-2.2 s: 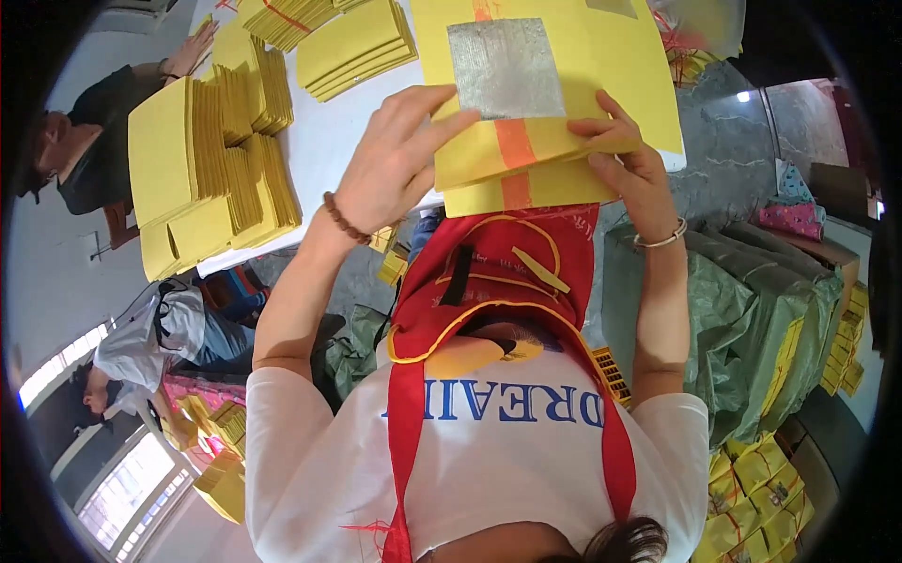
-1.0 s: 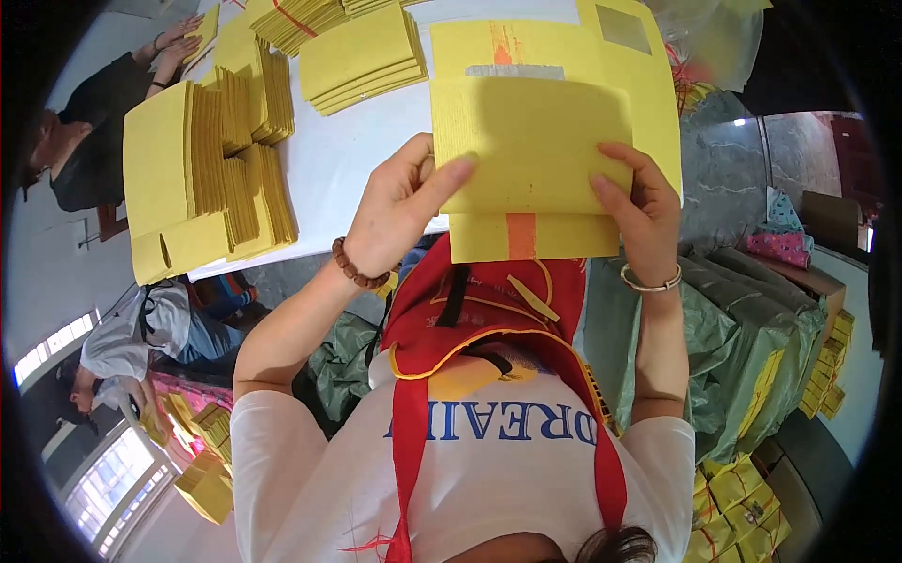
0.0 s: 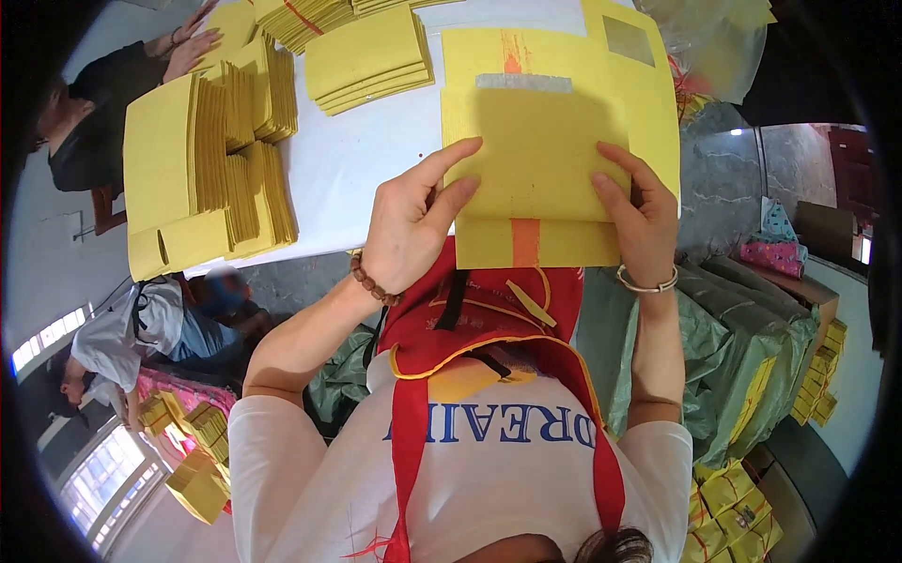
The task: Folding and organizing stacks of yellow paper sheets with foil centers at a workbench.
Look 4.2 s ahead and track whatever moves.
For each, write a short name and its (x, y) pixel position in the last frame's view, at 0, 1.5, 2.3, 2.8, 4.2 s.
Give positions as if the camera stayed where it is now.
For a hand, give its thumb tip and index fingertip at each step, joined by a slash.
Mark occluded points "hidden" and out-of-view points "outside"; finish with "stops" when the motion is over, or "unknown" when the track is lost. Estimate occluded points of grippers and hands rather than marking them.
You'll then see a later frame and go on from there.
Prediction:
left hand: (469, 185)/(471, 146) (564, 234)/(594, 165) unknown
right hand: (598, 178)/(600, 151) (593, 174)/(597, 148) (588, 186)/(591, 160) (584, 185)/(589, 161) (562, 245)/(566, 207)

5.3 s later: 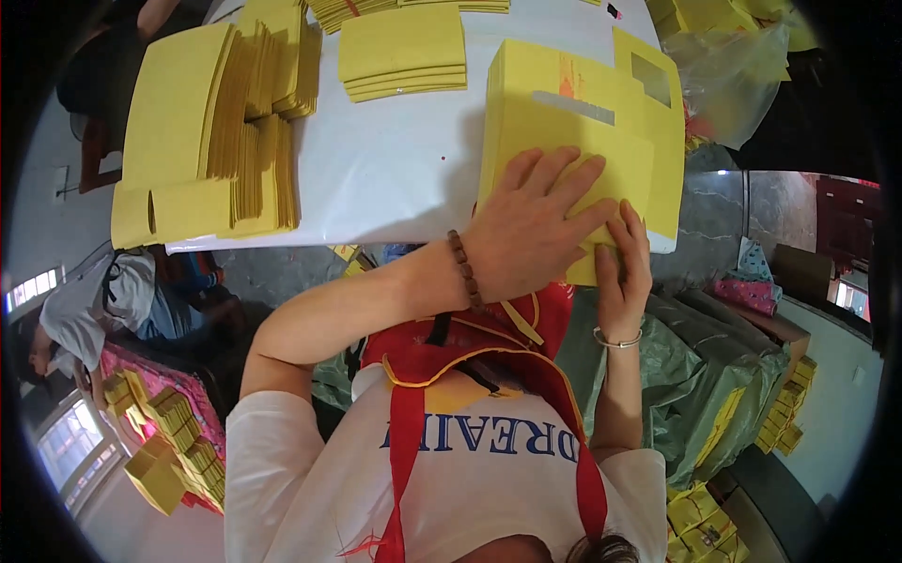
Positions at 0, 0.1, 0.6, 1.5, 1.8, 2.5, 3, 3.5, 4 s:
yellow foil-centered paper sheets: (571, 166) (570, 172) (573, 175) (577, 172) (572, 160) (405, 43) (402, 40) (405, 46) (411, 36)
left hand: (576, 242)/(608, 200) (555, 238)/(587, 204) (561, 235)/(579, 205) (562, 227)/(591, 199) (546, 196)/(597, 159) (389, 81)/(419, 51) (393, 76)/(413, 48) (397, 89)/(413, 54) (396, 81)/(420, 40)
right hand: (599, 250)/(608, 220) (600, 246)/(608, 218) (602, 240)/(610, 209) (645, 261)/(620, 218) (653, 247)/(663, 207) (626, 245)/(638, 206) (620, 241)/(626, 210) (619, 245)/(624, 214) (613, 239)/(620, 208)

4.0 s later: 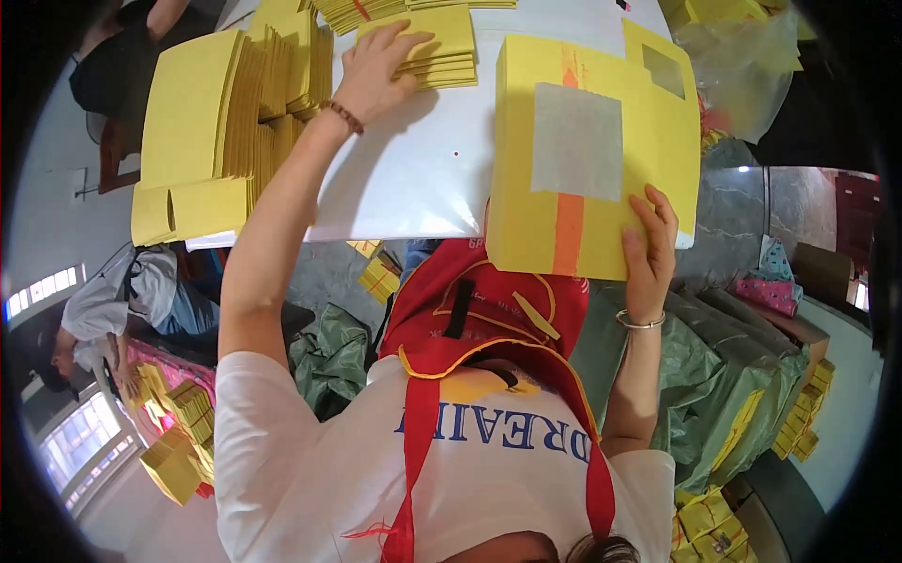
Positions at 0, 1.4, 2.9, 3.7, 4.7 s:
left hand: (406, 80)/(428, 39) (537, 245)/(543, 234) (526, 269)/(570, 257) (518, 265)/(565, 241) (514, 180)/(541, 151)
right hand: (626, 233)/(632, 201) (673, 220)/(628, 192) (626, 244)/(635, 194) (634, 235)/(635, 192) (634, 227)/(633, 206)

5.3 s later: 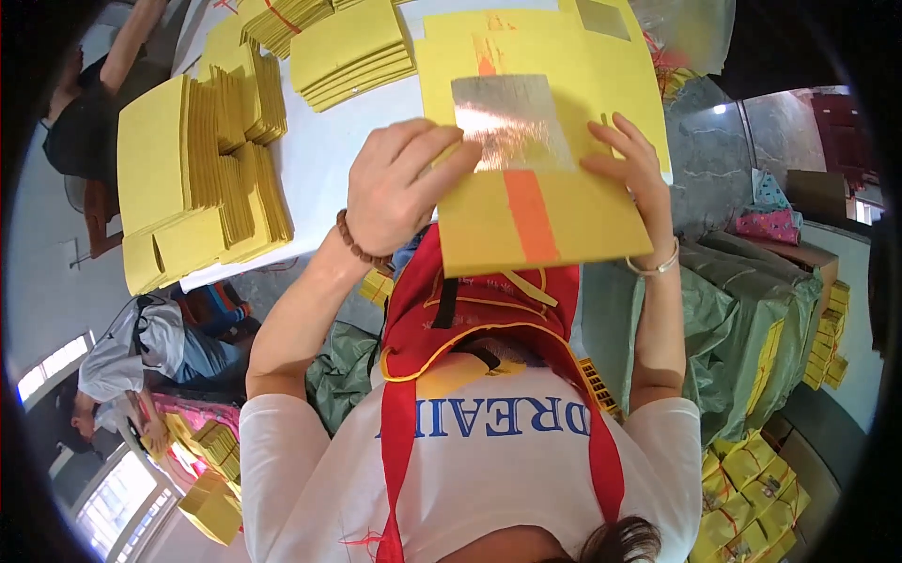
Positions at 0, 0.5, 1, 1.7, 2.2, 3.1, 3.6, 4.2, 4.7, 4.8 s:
yellow foil-centered paper sheets: (524, 162) (537, 132) (523, 111) (514, 113) stops
left hand: (455, 178)/(472, 153) (458, 167)/(461, 146) (459, 133)/(465, 123) (455, 126)/(449, 110) (451, 126)/(428, 84) (449, 125)/(428, 86) (451, 124)/(429, 85) (449, 122)/(428, 85) (516, 141)/(518, 90) (535, 145)/(537, 96)
right hand: (594, 194)/(591, 167) (583, 184)/(581, 163) (592, 156)/(624, 103) (582, 147)/(587, 113) (581, 142)/(581, 112) stops

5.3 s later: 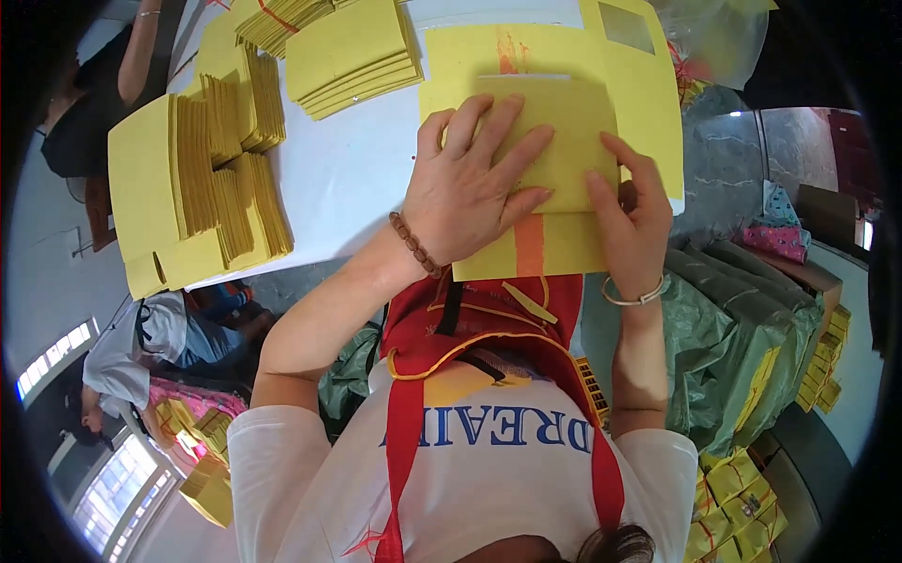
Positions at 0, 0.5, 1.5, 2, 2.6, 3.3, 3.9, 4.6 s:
yellow foil-centered paper sheets: (521, 144) (523, 146) (529, 126) (349, 47) (354, 47) (344, 40) stops
left hand: (539, 192)/(544, 132) (538, 202)/(546, 132) (488, 151)/(524, 112) (341, 69)/(354, 41) (355, 93)/(362, 53) (347, 83)/(362, 30) (494, 270)/(505, 223) (498, 248)/(502, 237)
right hand: (589, 183)/(600, 144) (554, 242)/(571, 186) (593, 233)/(607, 183) (597, 234)/(608, 187) (598, 240)/(610, 191) (597, 231)/(609, 184) (615, 228)/(622, 183) (637, 213)/(603, 193)

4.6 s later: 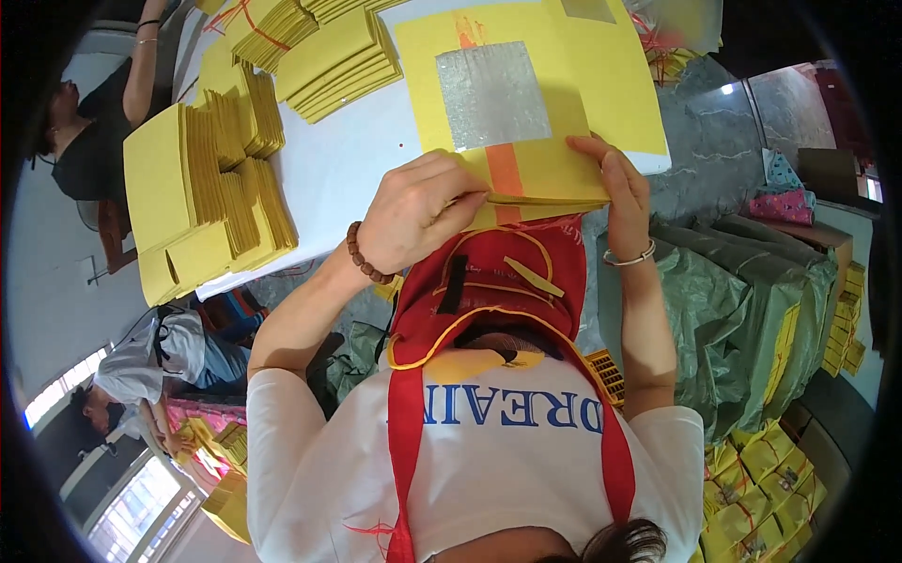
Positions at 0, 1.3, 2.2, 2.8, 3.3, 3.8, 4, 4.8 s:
yellow foil-centered paper sheets: (496, 104) (493, 103) (499, 121) (505, 155) (498, 142) stops
left hand: (474, 201)/(476, 191) (466, 182)/(467, 179) (420, 147)/(449, 119) (435, 210)/(442, 183) (437, 176)/(402, 118) (435, 169)/(406, 115) (435, 168)/(401, 115) (493, 175)/(508, 129)
right hand: (606, 155)/(573, 145) (570, 200)/(569, 145) (575, 186)/(577, 152) (563, 202)/(563, 177) (564, 175)/(569, 134) (565, 165)/(567, 141) (564, 164)/(568, 145) (567, 158)/(571, 154)

